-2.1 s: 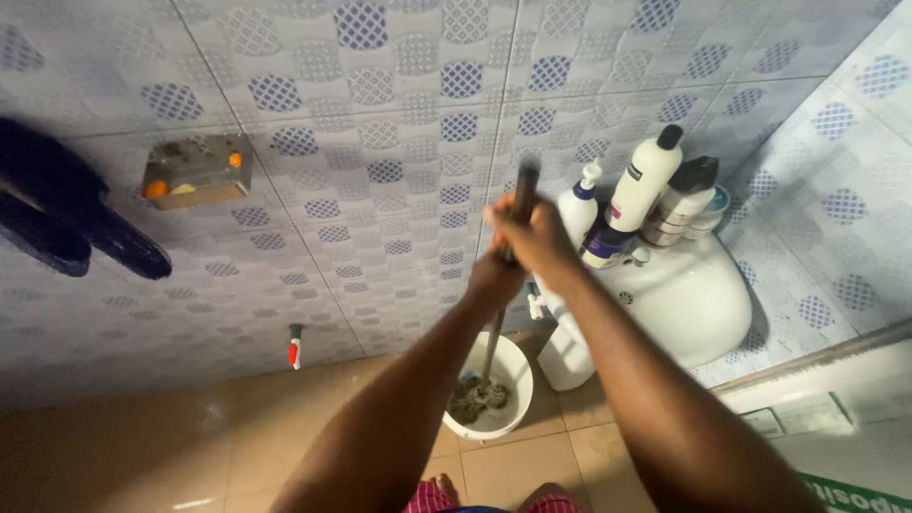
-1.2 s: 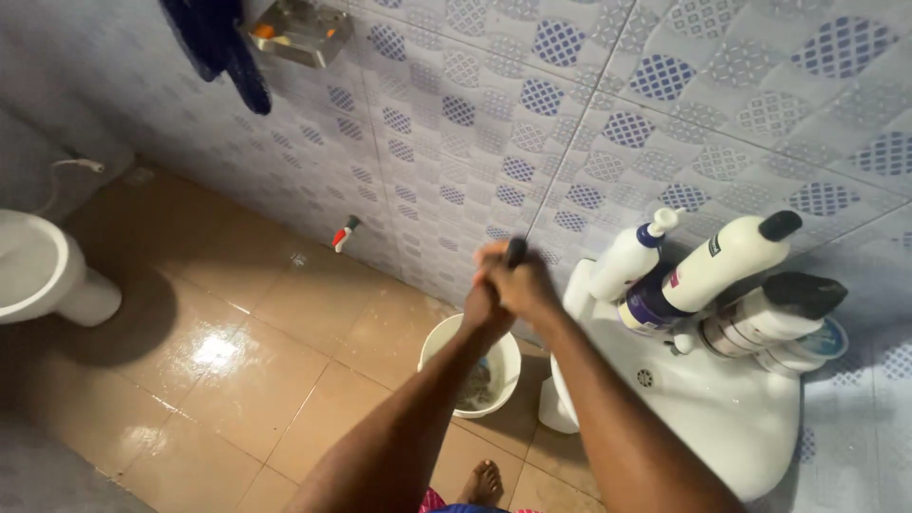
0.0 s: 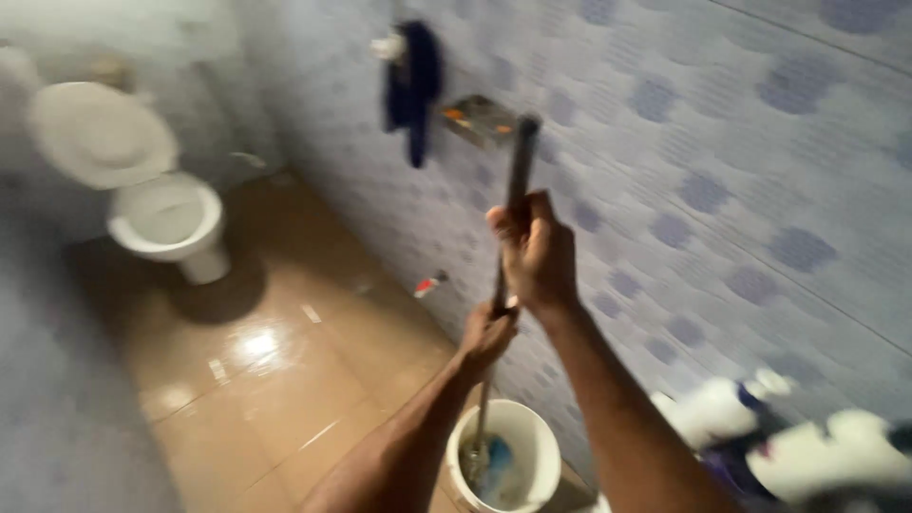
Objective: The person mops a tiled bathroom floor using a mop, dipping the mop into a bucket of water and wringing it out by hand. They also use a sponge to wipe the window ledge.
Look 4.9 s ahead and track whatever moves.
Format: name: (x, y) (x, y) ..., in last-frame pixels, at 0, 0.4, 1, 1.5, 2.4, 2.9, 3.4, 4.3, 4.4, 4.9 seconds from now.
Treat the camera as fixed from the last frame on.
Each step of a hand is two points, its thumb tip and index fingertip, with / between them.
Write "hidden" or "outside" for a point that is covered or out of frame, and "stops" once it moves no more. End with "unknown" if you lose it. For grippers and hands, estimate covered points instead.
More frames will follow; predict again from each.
string mop with wooden handle: (500, 296) (319, 178) (101, 131) (145, 203) (23, 101) (10, 109) (163, 107) (268, 80) (269, 63) (269, 24)
left hand: (517, 307)/(517, 320) (329, 100)/(339, 127) (118, 50)/(145, 64) (198, 189)/(204, 199) (45, 92)/(34, 90) (32, 158)/(44, 162) (200, 129)/(200, 141) (291, 107)/(282, 113) (297, 87)/(285, 99) (298, 49)/(295, 66)
right hand: (489, 210)/(513, 208) (212, 27)/outside outside (135, 177)/(147, 185) (2, 93)/(15, 103) outside (104, 99)/(129, 104) (282, 40)/(281, 54) (290, 19)/(289, 30) outside

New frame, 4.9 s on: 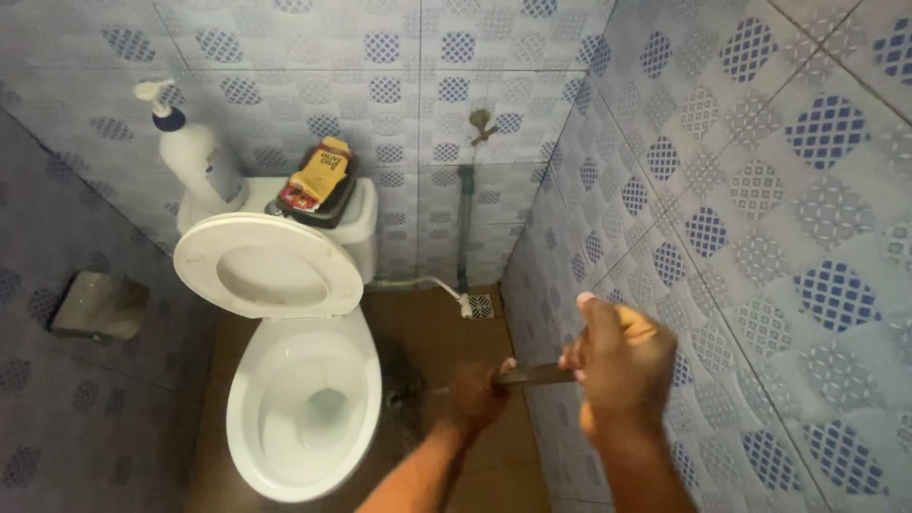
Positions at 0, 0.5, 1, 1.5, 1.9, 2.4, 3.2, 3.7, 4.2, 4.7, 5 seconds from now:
string mop with wooden handle: (492, 380) (438, 361) (471, 324) (563, 371) (505, 347) (546, 353) (416, 506) outside outside outside outside
left hand: (518, 364)/(502, 381) (444, 359)/(432, 352) (501, 354)/(490, 347) (589, 399)/(576, 389) (514, 374)/(504, 365) (577, 384)/(563, 378) (443, 508)/(437, 501) (439, 510)/outside outside outside outside
right hand: (589, 297)/(588, 341) (510, 357)/(512, 392) (517, 315)/(523, 354) (634, 313)/(631, 356) (569, 380)/(562, 414) (613, 328)/(622, 374) (518, 469)/(540, 509) outside outside outside outside

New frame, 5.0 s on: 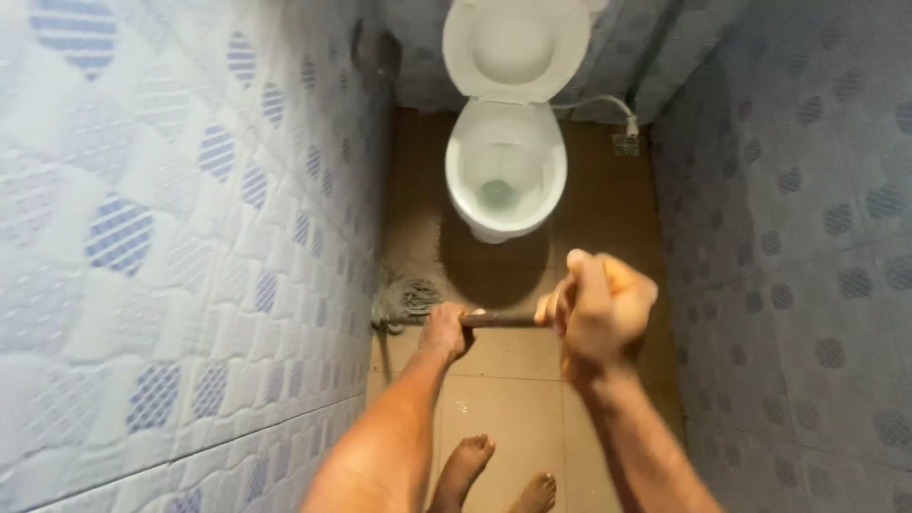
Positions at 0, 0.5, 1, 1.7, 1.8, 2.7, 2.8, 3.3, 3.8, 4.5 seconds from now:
string mop with wooden handle: (470, 321) (493, 391) (640, 361) (482, 360) (495, 375) (504, 294) (499, 297) (732, 351) (712, 369) (754, 336)
left hand: (468, 324)/(466, 329) (508, 376)/(494, 393) (645, 375)/(630, 371) (467, 366)/(466, 360) (491, 370)/(488, 380) (493, 293)/(490, 299) (491, 297)/(479, 312) (712, 365)/(697, 369) (657, 386)/(654, 375) (722, 341)/(702, 336)
right hand: (581, 260)/(581, 311) (638, 281)/(646, 345) (787, 321)/(772, 369) (618, 300)/(622, 336) (648, 284)/(653, 323) (653, 274)/(659, 318) (648, 268)/(660, 311) outside outside outside

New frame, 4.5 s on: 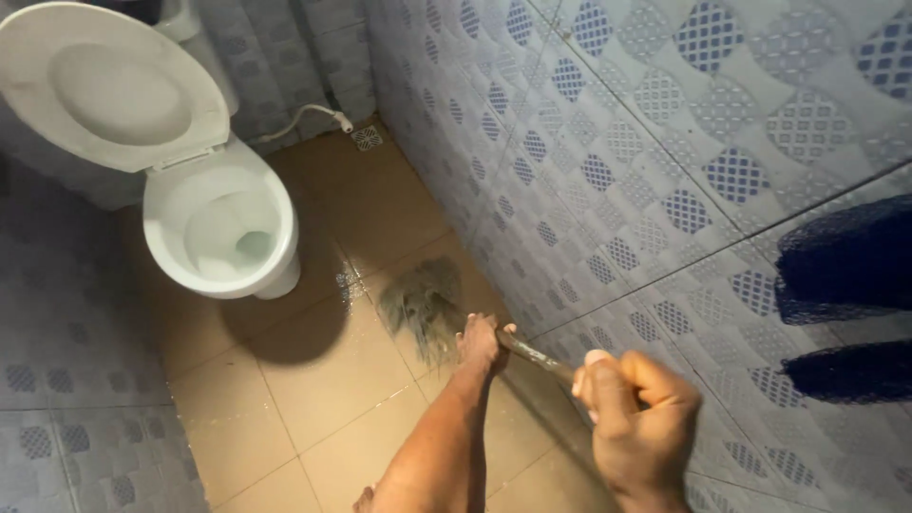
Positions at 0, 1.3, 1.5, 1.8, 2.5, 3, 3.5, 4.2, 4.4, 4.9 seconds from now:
string mop with wooden handle: (502, 338) (528, 340) (533, 363) (566, 344) (556, 351) (511, 341) (532, 288) (455, 228) (455, 247) (590, 373)
left hand: (513, 326)/(500, 327) (533, 348)/(522, 347) (543, 323)/(551, 337) (554, 372)/(544, 358) (531, 359)/(529, 361) (492, 352)/(480, 360) (532, 303)/(525, 313) (458, 256)/(449, 227) (459, 270)/(446, 261) (592, 366)/(573, 381)
right hand: (601, 349)/(618, 410) (589, 272)/(602, 306) (552, 283)/(569, 317) (645, 271)/(647, 320) (675, 287)/(692, 339) (665, 262)/(678, 297) (635, 190)/(655, 235) (515, 217)/(507, 252) (525, 225)/(526, 267) (701, 326)/(714, 385)

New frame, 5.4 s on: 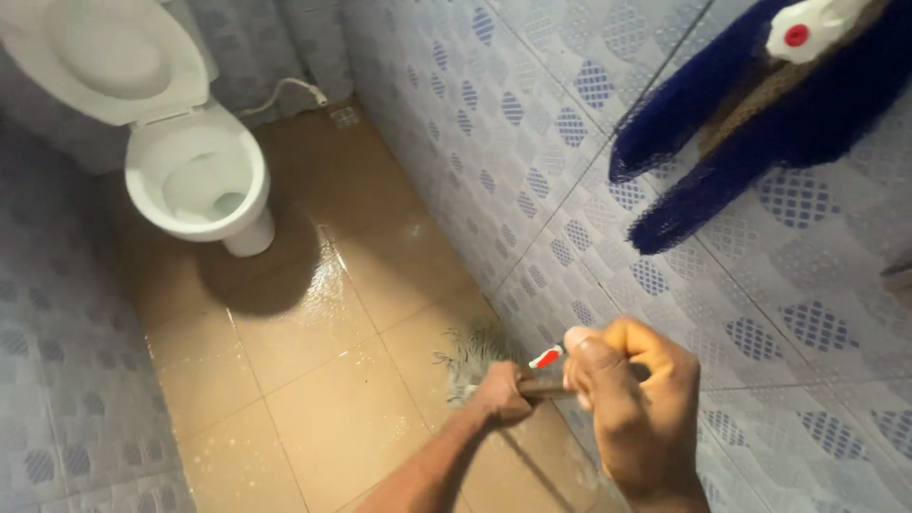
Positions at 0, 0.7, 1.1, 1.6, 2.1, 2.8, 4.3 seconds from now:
string mop with wooden handle: (534, 386) (398, 460) (540, 454) (495, 463) (523, 431) (491, 370) (537, 325)
left hand: (533, 395)/(528, 397) (417, 441)/(409, 454) (558, 427)/(548, 440) (488, 469)/(483, 465) (522, 414)/(513, 422) (486, 357)/(471, 366) (523, 324)/(507, 343)
right hand: (582, 339)/(592, 389) (472, 379)/(486, 433) (640, 449)/outside (656, 407)/(660, 453) (628, 425)/(637, 487) (606, 356)/(603, 410) (674, 251)/(687, 288)

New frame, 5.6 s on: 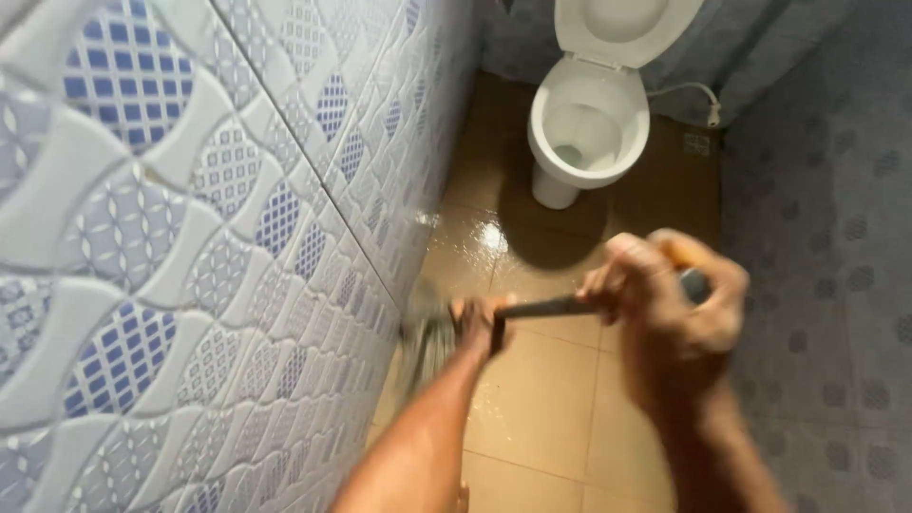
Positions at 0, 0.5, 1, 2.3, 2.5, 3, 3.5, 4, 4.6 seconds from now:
string mop with wooden handle: (520, 311) (507, 373) outside outside outside outside outside outside outside
left hand: (513, 305)/(508, 316) (503, 368)/(493, 385) (559, 463)/(547, 472) outside/(641, 506) outside outside outside outside outside
right hand: (628, 252)/(631, 297) (624, 274)/(635, 316) outside outside outside outside outside outside outside

